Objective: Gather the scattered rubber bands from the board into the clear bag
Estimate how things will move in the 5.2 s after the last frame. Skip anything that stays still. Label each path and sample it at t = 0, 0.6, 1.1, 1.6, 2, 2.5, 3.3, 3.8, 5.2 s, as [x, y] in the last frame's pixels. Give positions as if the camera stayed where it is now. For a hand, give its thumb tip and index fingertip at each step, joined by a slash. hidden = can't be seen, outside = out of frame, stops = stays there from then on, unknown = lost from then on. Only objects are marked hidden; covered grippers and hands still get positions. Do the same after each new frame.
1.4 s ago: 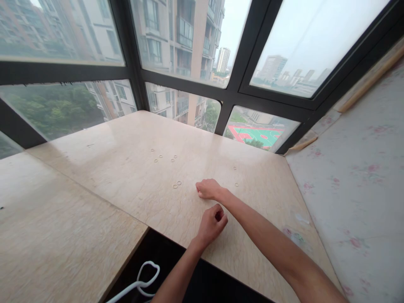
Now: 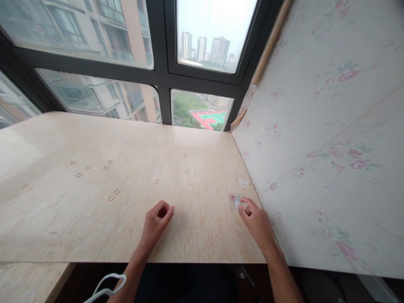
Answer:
thin rubber band: [117, 192] [117, 192] [120, 192] [124, 193] [181, 185] [238, 198] hidden hidden hidden
thin rubber band: [185, 155] [185, 155] [185, 155] [185, 155] [185, 155] [185, 155] [185, 155] [185, 155] [238, 194]
left hand: [174, 207]/[168, 216] [165, 208]/[160, 214] [114, 195]/[115, 192] [124, 191]/[127, 193] [181, 181]/[183, 185] [237, 197]/[241, 200] [198, 202]/[203, 201] [194, 204]/[201, 203] [194, 197]/[200, 198]
right hand: [241, 206]/[240, 204] [227, 224]/[225, 223] [227, 226]/[226, 221] [227, 224]/[226, 222] [228, 221]/[225, 221] [230, 220]/[225, 220] [217, 213]/[215, 212] [183, 159]/[183, 157] [238, 192]/[239, 198]

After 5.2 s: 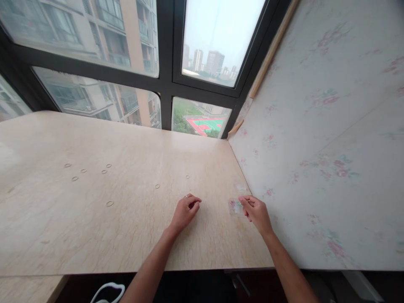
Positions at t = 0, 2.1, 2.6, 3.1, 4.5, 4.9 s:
thin rubber band: [104, 172] [103, 175] [106, 175] [138, 182] [236, 204] [235, 206]
left hand: [197, 203]/[202, 203] [102, 176]/[105, 175] [107, 177]/[106, 181] [139, 182]/[139, 184] [235, 203]/[238, 205] [234, 208]/[239, 206]

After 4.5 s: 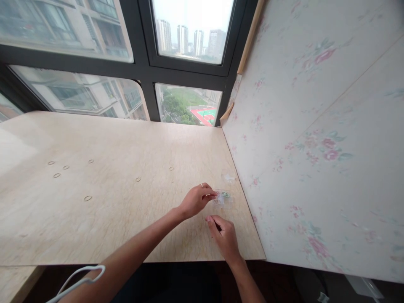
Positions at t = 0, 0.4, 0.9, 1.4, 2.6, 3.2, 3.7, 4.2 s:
thin rubber band: [91, 161] [91, 161] [91, 161] [91, 161] [93, 166] [134, 167] [193, 205] [219, 201]
left hand: [214, 196]/[218, 197] [214, 200]/[221, 198] [187, 198]/[191, 197] [154, 202]/[158, 204] [142, 194]/[143, 198] [138, 190]/[144, 189] [138, 186]/[143, 186] [138, 186]/[141, 185]
right hand: [209, 218]/[208, 229] [209, 218]/[208, 228] [208, 221]/[208, 231] [162, 196]/[163, 202] [90, 165]/[92, 167] [131, 162]/[132, 167] [192, 203]/[196, 202] [219, 204]/[220, 203]

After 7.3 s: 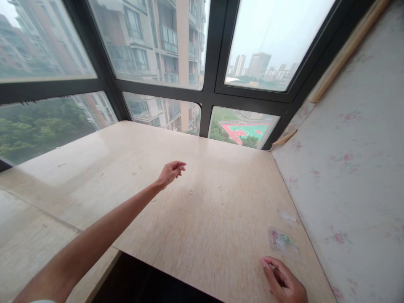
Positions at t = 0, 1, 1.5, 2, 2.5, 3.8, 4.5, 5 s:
thin rubber band: [184, 167] [288, 243] hidden hidden hidden hidden hidden hidden
thin rubber band: [220, 188] [220, 188] [220, 188] [220, 188] [220, 188] [223, 193] [291, 241] hidden
left hand: [184, 167]/[185, 165] [278, 241]/[282, 244] [258, 232]/[252, 234] [228, 227]/[221, 232] [194, 206]/[192, 218] [197, 207]/[195, 215] [200, 209]/[197, 214] [202, 209]/[198, 214]
right hand: [263, 265]/[263, 264] [271, 264]/[266, 265] [270, 264]/[265, 264] [266, 265]/[263, 266] [235, 235]/[235, 234] [222, 192]/[223, 195] [296, 243]/[294, 239] [309, 250]/[303, 245]

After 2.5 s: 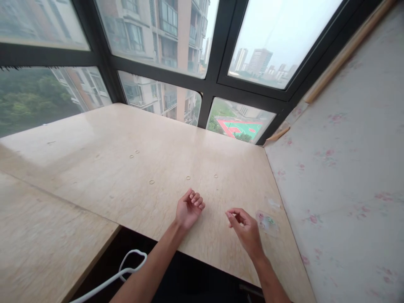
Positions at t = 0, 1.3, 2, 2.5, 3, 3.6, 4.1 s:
thin rubber band: [216, 176] [219, 180] [275, 219] hidden hidden hidden hidden
left hand: [193, 188]/[190, 199] [195, 189]/[192, 196] [198, 191]/[194, 195] [199, 191]/[196, 196] [203, 192]/[199, 188] [190, 177]/[191, 179] [186, 177]/[188, 179]
right hand: [229, 213]/[228, 214] [217, 178]/[218, 181] [279, 220]/[277, 218] [289, 226]/[284, 223] [265, 244]/[260, 241] stops

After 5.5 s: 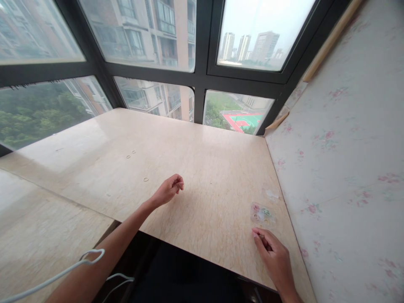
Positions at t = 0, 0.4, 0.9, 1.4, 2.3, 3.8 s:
thin rubber band: [182, 185] [229, 199] [273, 215] hidden hidden hidden
thin rubber band: [146, 179] [146, 179] [146, 179] [146, 179] [146, 179] [186, 184]
left hand: [183, 183]/[181, 186] [231, 198]/[229, 199] [274, 214]/[276, 217] [225, 200]/[223, 202] [176, 213]/[172, 216] [177, 207]/[173, 212]
right hand: [256, 235]/[253, 233] [258, 233]/[253, 231] [261, 234]/[255, 232] [260, 234]/[254, 232] [147, 184]/[146, 180] [183, 181]/[184, 185]

